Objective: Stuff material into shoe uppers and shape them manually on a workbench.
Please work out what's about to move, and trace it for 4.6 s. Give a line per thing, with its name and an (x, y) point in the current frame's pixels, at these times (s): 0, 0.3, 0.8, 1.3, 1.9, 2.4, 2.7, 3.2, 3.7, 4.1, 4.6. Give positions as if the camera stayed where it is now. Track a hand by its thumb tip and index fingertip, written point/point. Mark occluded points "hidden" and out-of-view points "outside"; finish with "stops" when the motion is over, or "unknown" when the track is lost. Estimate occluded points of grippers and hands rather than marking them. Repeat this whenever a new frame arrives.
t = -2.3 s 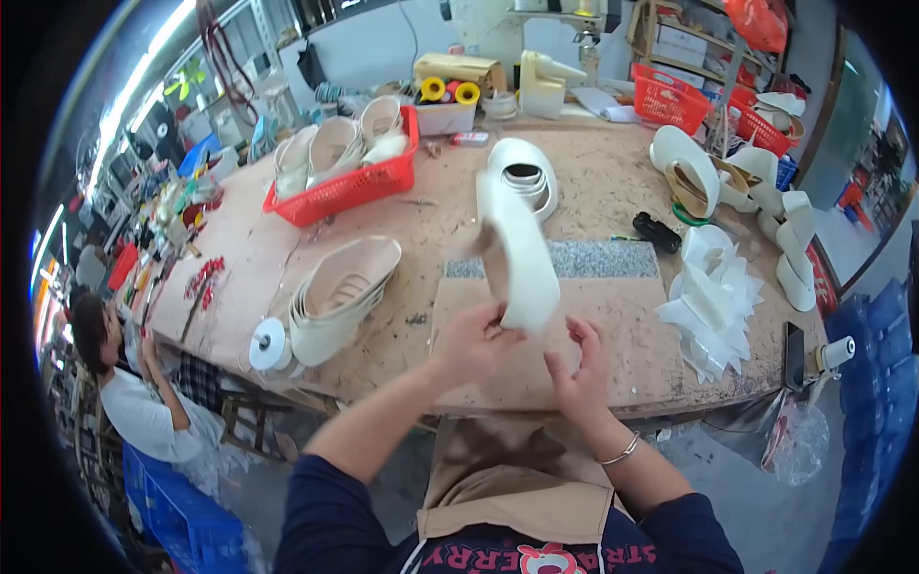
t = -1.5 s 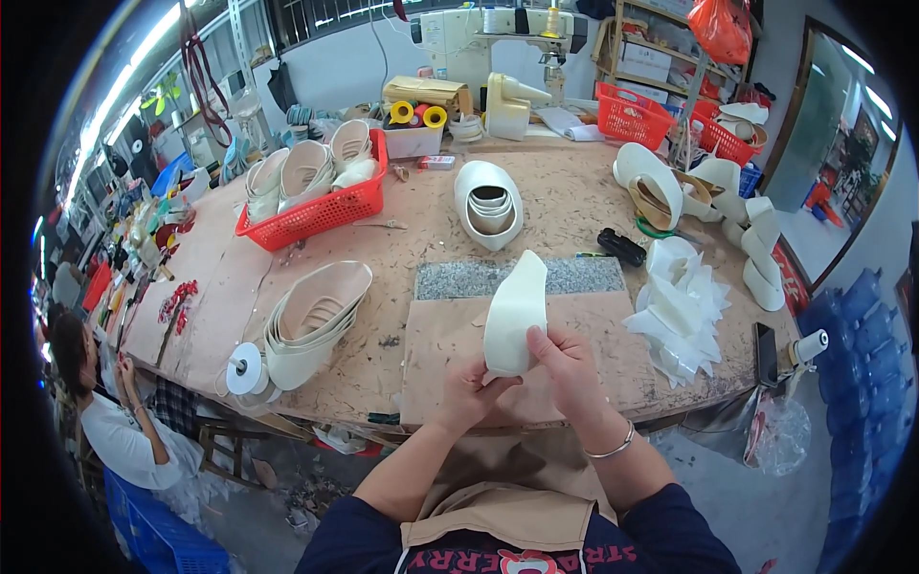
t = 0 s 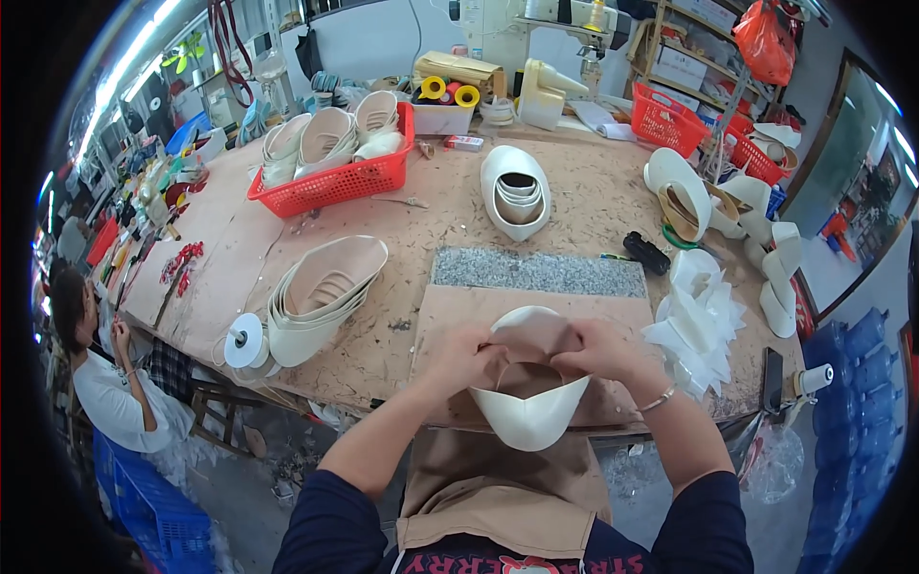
white shoe upper with beige lining: (530, 385) (540, 394) (547, 389) (552, 394) (546, 396) (556, 400) (556, 401) (563, 394) (569, 389) stops
left hand: (504, 357)/(505, 347) (511, 353)/(523, 347) (519, 350)/(520, 323) (534, 394)/(528, 382) (524, 400)/(523, 381) (518, 397)/(534, 385) (519, 398)/(539, 380) (533, 402)/(543, 384) (539, 391)/(557, 367) (531, 397)/(545, 372) (528, 377)/(557, 360)
right hand: (557, 368)/(561, 343) (544, 380)/(533, 334) (545, 377)/(531, 367) (534, 361)/(539, 354) (541, 365)/(542, 357) (552, 377)/(560, 363) (552, 366)/(558, 360) (567, 358)/(574, 351) (573, 354)/(572, 334) (574, 344)/(583, 346) (568, 345)/(576, 343)

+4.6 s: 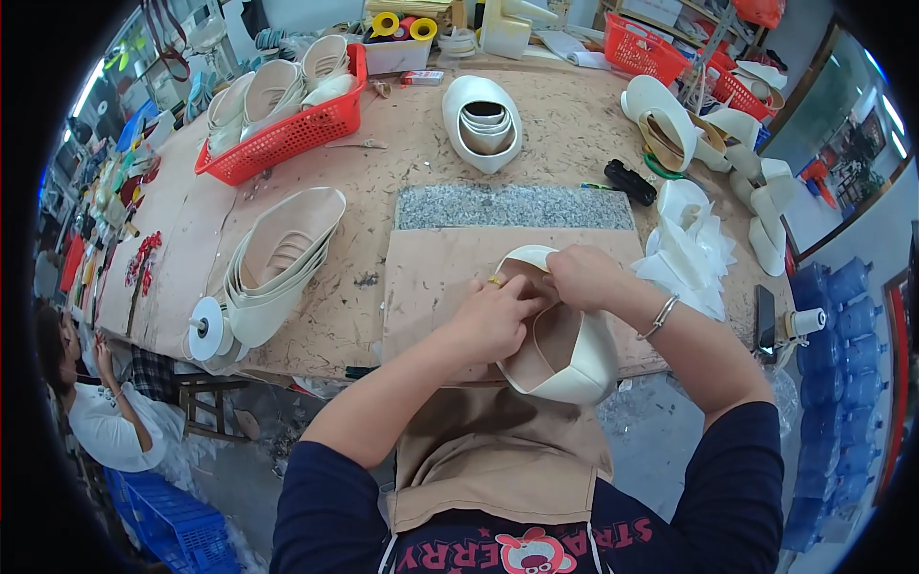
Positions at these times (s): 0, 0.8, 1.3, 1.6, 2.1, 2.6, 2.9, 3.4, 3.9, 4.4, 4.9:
white shoe upper with beige lining: (560, 334) (570, 322) (566, 325) (581, 316) (583, 319) (537, 185) (540, 257) (498, 181) (479, 294) (477, 287) (539, 308)
left hand: (513, 323)/(543, 301) (544, 331)/(555, 308) (548, 334)/(565, 298) (560, 319)/(575, 288) (586, 310)/(591, 268) (562, 261)/(566, 230) (494, 341)/(493, 324) (530, 309)/(530, 285) (481, 384)/(473, 319) (567, 381)/(551, 309) (553, 395)/(573, 331)
right hand: (555, 284)/(562, 281) (580, 291)/(576, 266) (587, 301)/(576, 271) (616, 301)/(614, 271) (623, 308)/(642, 307) (559, 242)/(569, 248) (525, 322)/(514, 294) (596, 272)/(607, 241) (557, 272)/(546, 273) (548, 323)/(581, 270) (608, 307)/(608, 280)

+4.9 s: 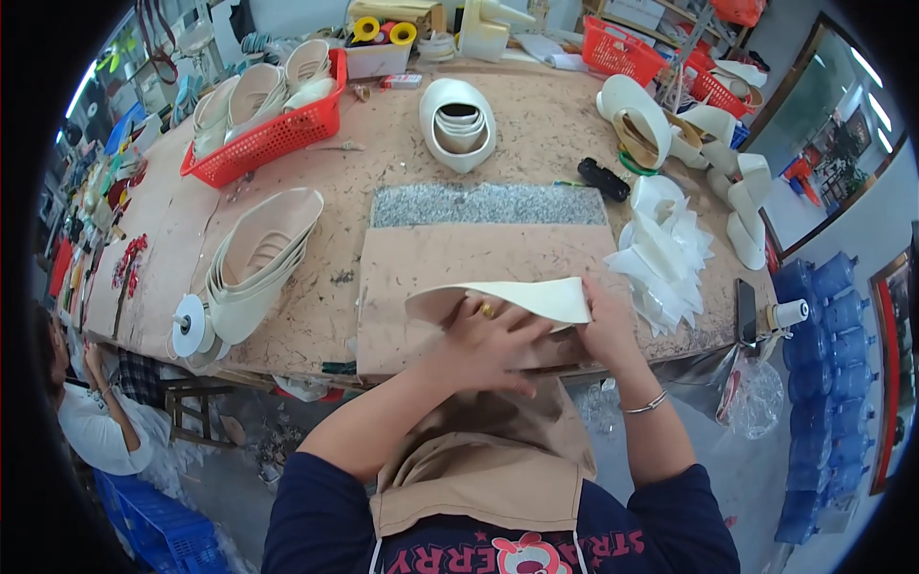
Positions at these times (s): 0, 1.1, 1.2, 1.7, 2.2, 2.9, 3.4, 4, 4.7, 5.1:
white shoe upper with beige lining: (505, 304) (318, 124) (254, 170) (249, 229) hidden hidden hidden hidden hidden hidden
white shoe upper with tan lining: (635, 119) (635, 119) (635, 119) (635, 119) (635, 119) (635, 119) (628, 115) (587, 158) (452, 241) (453, 239)
stack of nested white shoe uppers: (261, 263) (261, 263) (261, 263) (261, 263) (261, 263) (242, 255) (247, 265) stops
white shoe upper: hidden hidden hidden (450, 117) (493, 196) (451, 103) (453, 117) stops
left hand: (524, 392)/(542, 327) (329, 223)/(339, 199) (279, 246)/(279, 227) (411, 282)/(386, 224) (437, 263)/(419, 209) (326, 297)/(286, 253) (467, 352)/(454, 307) (584, 96)/(552, 63) (480, 350)/(469, 311) (484, 347)/(473, 315)
right hand: (578, 302)/(578, 275) (458, 356)/(462, 314) (458, 358)/(459, 325) (470, 165)/(470, 156) (444, 214)/(437, 203) (459, 145)/(454, 133) (656, 154)/(668, 154) (637, 128)/(633, 123) (485, 301)/(491, 296) (484, 291)/(492, 290)

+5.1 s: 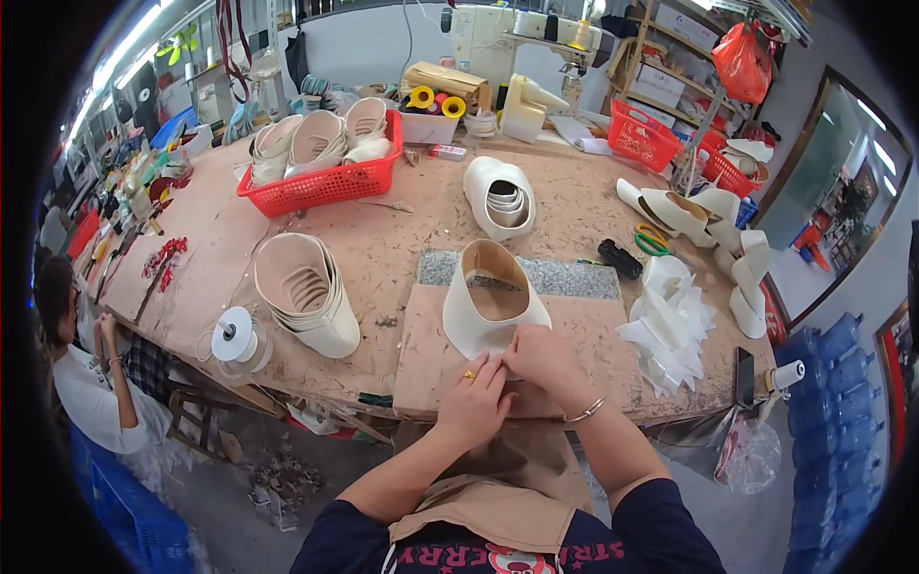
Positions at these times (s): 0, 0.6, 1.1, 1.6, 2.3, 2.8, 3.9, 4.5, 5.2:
white shoe upper with tan lining: (494, 301) (499, 312) (493, 316) (493, 316) (493, 316) (493, 316) (493, 316) (495, 320) (496, 326)
thin white toe reinforcement piece: hidden hidden hidden hidden hidden hidden (723, 319) (499, 375) (494, 381)
left hand: (509, 395)/(503, 367) (511, 346)/(510, 309) (608, 329)/(611, 311) (648, 304)/(645, 310) (660, 304)/(655, 308) (659, 304)/(654, 305) (654, 297)/(642, 269) (480, 377)/(466, 348) (485, 390)/(475, 348)
right hand: (514, 349)/(520, 349) (550, 492)/(552, 489) (628, 378)/(626, 368) (655, 314)/(659, 310) (687, 309)/(692, 309) (682, 306)/(688, 302) (734, 317)/(732, 312) (524, 380)/(531, 366) (526, 377)/(534, 355)

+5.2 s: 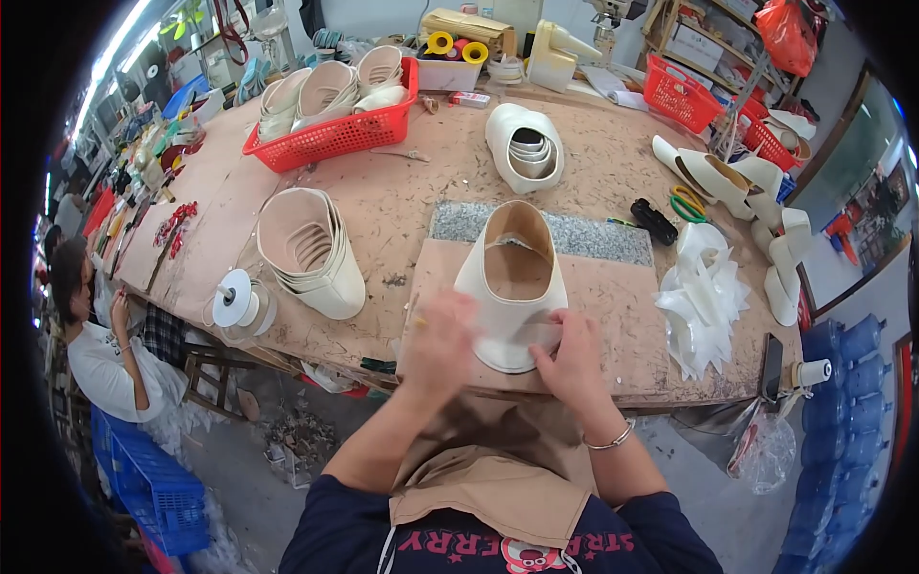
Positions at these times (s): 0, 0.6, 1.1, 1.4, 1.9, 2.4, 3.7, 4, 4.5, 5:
white shoe upper with tan lining: (514, 284) (517, 313) (488, 288) (552, 262) (433, 222) (499, 239) (501, 269) (517, 273) (499, 263) (546, 249)
thin white toe reinforcement piece: (508, 346) (508, 375) hidden hidden hidden hidden hidden hidden hidden hidden
left hand: (498, 356)/(488, 309) (494, 412)/(487, 354) (494, 274)/(484, 240) (507, 299)/(518, 276) (439, 218)/(470, 203) (443, 174)/(480, 170) (442, 240)/(481, 232) (446, 230)/(490, 225) (419, 251)/(465, 230) (503, 317)/(502, 309)
right hand: (544, 343)/(554, 320) (520, 407)/(517, 371) (530, 292)/(504, 301) (575, 244)/(563, 234) (552, 234)/(565, 218) (559, 188)/(566, 187) (546, 286)/(530, 267) (555, 317)/(540, 300) (529, 323)/(528, 290) (578, 335)/(579, 328)

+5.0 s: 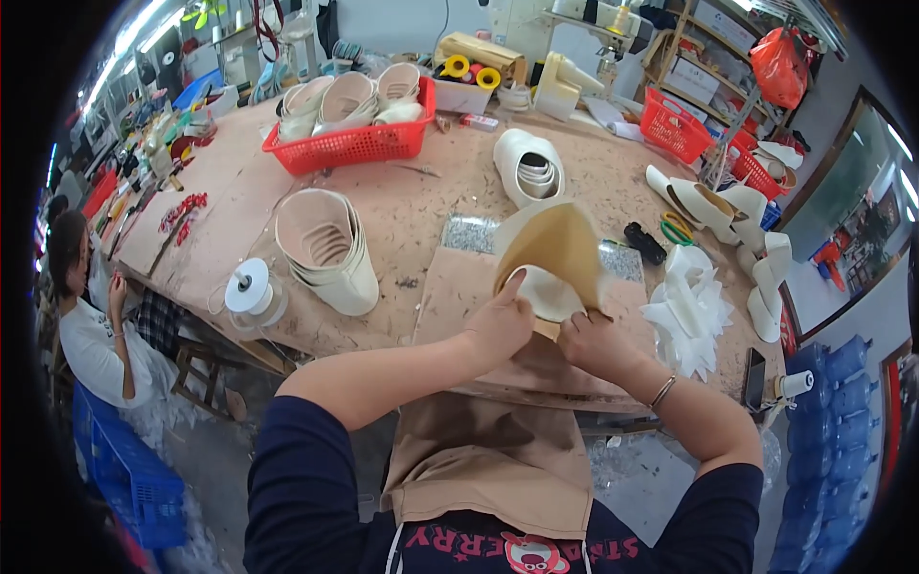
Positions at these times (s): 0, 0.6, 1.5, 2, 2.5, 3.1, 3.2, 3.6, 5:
white shoe upper with tan lining: (549, 265) (569, 259) (567, 255) (570, 260) (550, 256) (536, 258) (532, 257) (532, 253) (523, 261)
left hand: (508, 324)/(507, 318) (533, 312)/(534, 310) (546, 311)/(538, 303) (547, 309)/(541, 301) (523, 323)/(520, 308) (525, 311)/(511, 309) (521, 311)/(509, 308) (514, 307)/(511, 309) (481, 304)/(478, 300)
right hand: (576, 344)/(577, 338) (585, 322)/(585, 315) (570, 308)/(572, 303) (552, 339)/(557, 318) (552, 339)/(550, 318) (555, 340)/(545, 321) (554, 341)/(541, 322) (541, 338)/(531, 317) (516, 337)/(510, 314)

